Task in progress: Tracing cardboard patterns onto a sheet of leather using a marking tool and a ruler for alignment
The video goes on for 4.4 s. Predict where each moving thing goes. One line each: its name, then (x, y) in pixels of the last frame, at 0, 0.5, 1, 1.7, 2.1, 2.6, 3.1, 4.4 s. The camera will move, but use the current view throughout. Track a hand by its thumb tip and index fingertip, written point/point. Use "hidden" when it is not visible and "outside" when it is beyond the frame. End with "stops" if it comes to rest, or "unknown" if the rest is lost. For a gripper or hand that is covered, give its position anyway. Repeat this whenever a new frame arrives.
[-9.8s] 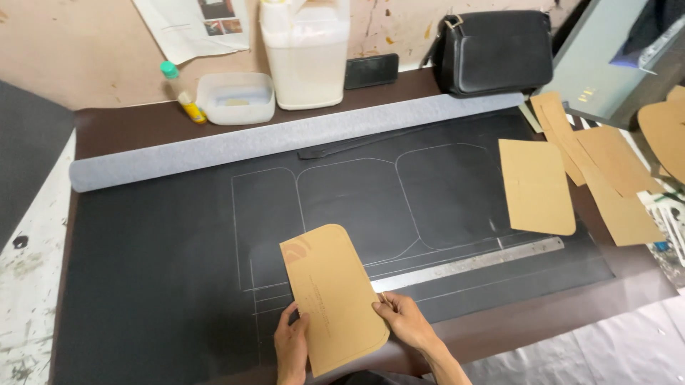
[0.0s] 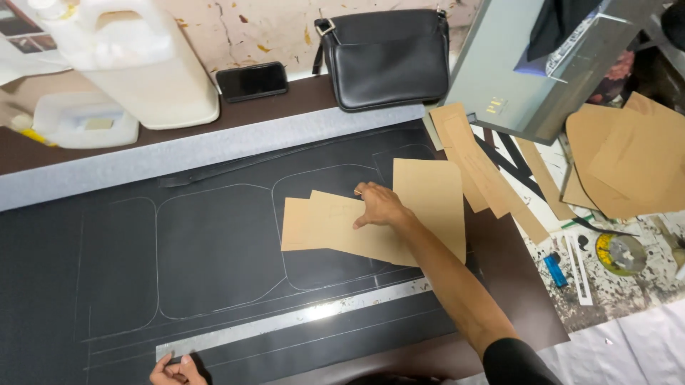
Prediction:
rectangular cardboard pattern: (364, 228) (349, 229) (353, 233) (314, 257) (106, 299) (10, 347) (10, 347) outside
tapered orange-tan cardboard pattern: (319, 225) (312, 223) (324, 204) (317, 198) (133, 220) (70, 283) stops
thin gold marking pen: hidden (350, 194) (357, 211) (368, 240) (168, 293) (180, 308) (181, 336) (70, 361)
left hand: (183, 353)/(171, 358) (184, 357)/(169, 356) (184, 358)/(169, 356) (186, 361)/(174, 356) outside/(163, 379) outside outside outside
right hand: (354, 230)/(357, 194) (347, 232)/(355, 205) (370, 224)/(377, 224) (340, 251)/(342, 245) (136, 298)/(136, 282) (171, 331)/(181, 296) (178, 360)/(196, 315) outside/(73, 338)

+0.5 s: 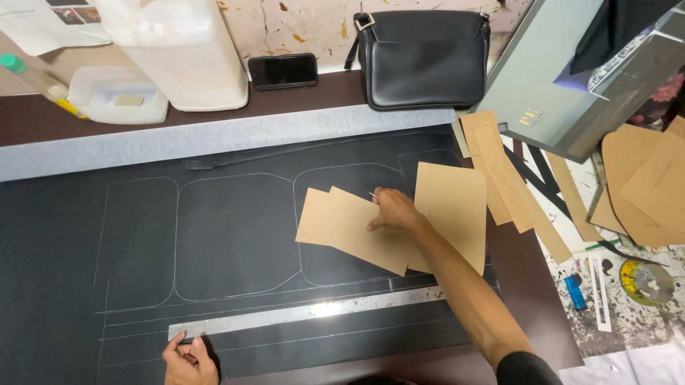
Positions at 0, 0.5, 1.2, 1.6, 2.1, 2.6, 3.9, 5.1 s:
rectangular cardboard pattern: (369, 230) (376, 235) (336, 255) (130, 276) (35, 312) (35, 312) (5, 310) outside
tapered orange-tan cardboard pattern: (330, 219) (345, 202) (340, 195) (158, 199) (91, 254) stops
thin gold marking pen: (374, 195) (380, 212) (391, 244) (191, 276) (196, 290) (194, 318) (87, 331) (72, 345)
left hand: (196, 339)/(181, 336) (195, 340)/(181, 336) (197, 344)/(186, 337) (161, 367)/(174, 358) outside outside outside (7, 351)/(13, 339)
right hand: (367, 233)/(377, 206) (393, 228)/(400, 228) (361, 251)/(364, 246) (159, 277)/(160, 261) (185, 312)/(197, 279) (190, 341)/(210, 299) (74, 353)/(92, 309) (66, 369)/(73, 328)

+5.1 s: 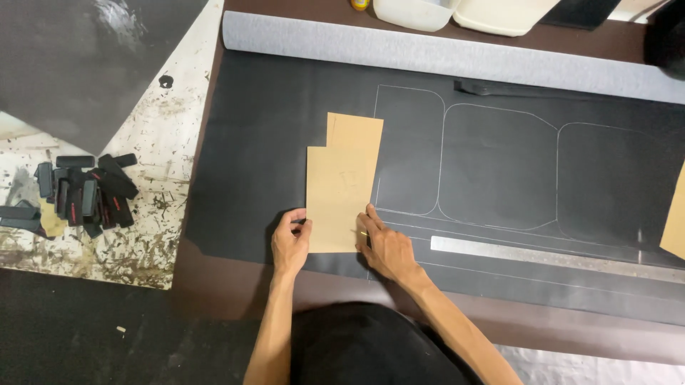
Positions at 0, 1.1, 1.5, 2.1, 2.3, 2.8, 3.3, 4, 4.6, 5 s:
rectangular cardboard pattern: (337, 200) (337, 197) (337, 196) (324, 203) (309, 206) (293, 212) (288, 214) (313, 225) stops
tapered orange-tan cardboard pattern: (352, 155) (352, 155) (352, 155) (354, 161) (353, 162) (353, 159) (348, 149) (343, 140) (331, 145) (320, 159)
thin gold marking pen: (364, 233) (363, 232) (363, 232) (375, 216) (364, 199) (357, 194) (359, 194) (345, 177) (346, 182) (344, 190)
left hand: (310, 223)/(305, 213) (308, 221)/(304, 212) (309, 222)/(304, 210) (305, 234)/(299, 222) (299, 244)/(291, 232) (300, 250)/(286, 240) (299, 250)/(287, 241) (320, 262)/(322, 262) (299, 251)/(272, 228) (306, 256)/(267, 226)
right hand: (361, 253)/(362, 218) (361, 250)/(362, 218) (362, 251)/(362, 218) (374, 219)/(370, 201) (372, 203)/(360, 187) (361, 210)/(353, 181) (365, 198)/(353, 182) (332, 192)/(358, 156) (348, 199)/(348, 161) (355, 200)/(333, 174)

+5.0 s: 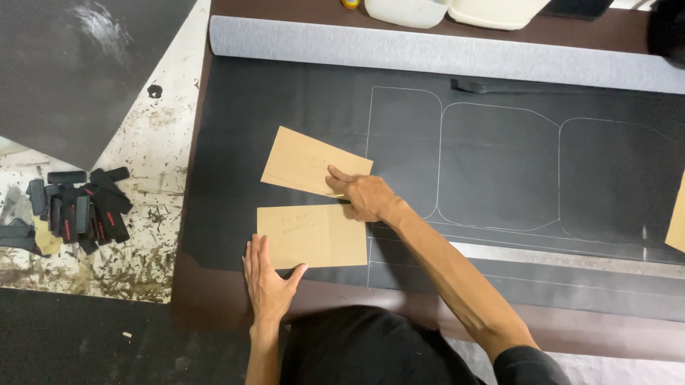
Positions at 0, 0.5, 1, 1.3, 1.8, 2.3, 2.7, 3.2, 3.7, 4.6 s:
thin gold marking pen: (341, 197) (341, 204) (383, 214) (389, 227) (390, 234) (388, 235) stops
left hand: (304, 265)/(264, 237) (305, 267)/(265, 235) (302, 265)/(263, 233) (266, 240)/(249, 224) (260, 231)/(249, 219) (264, 232)/(251, 221) (263, 236)/(250, 225) (263, 237)/(252, 226) stops
right hand: (353, 207)/(329, 180) (353, 211)/(322, 188) (368, 225)/(377, 228) (371, 238)/(374, 241) (366, 243)/(368, 248) (363, 248)/(368, 251) (362, 252)/(368, 253) (361, 254)/(369, 255) (365, 255)/(376, 260) (366, 255)/(378, 260)

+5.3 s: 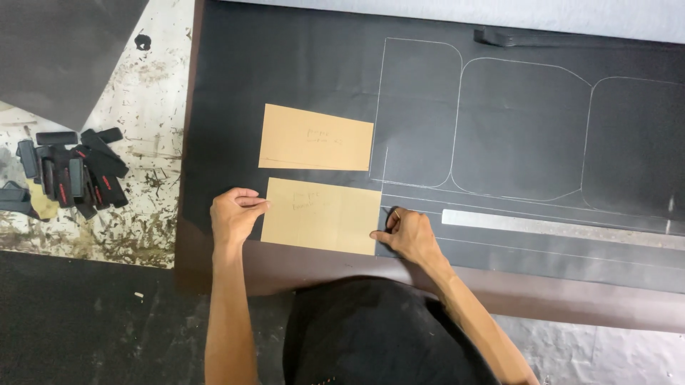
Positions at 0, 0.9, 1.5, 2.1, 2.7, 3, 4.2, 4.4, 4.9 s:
thin gold marking pen: (397, 219) (396, 223) (384, 232) (384, 231) (385, 232) (385, 232) (387, 227) stops
left hand: (270, 206)/(257, 196) (269, 205)/(258, 195) (266, 206)/(257, 195) (265, 206)/(257, 194) (265, 205)/(257, 194) (267, 205)/(252, 188) (356, 236)/(352, 200) stops
right hand: (373, 239)/(389, 231) (374, 236)/(389, 238) (368, 248)/(371, 211) (367, 249)/(371, 210) (366, 249)/(370, 209) (367, 250)/(371, 210) (367, 249)/(377, 201) stops

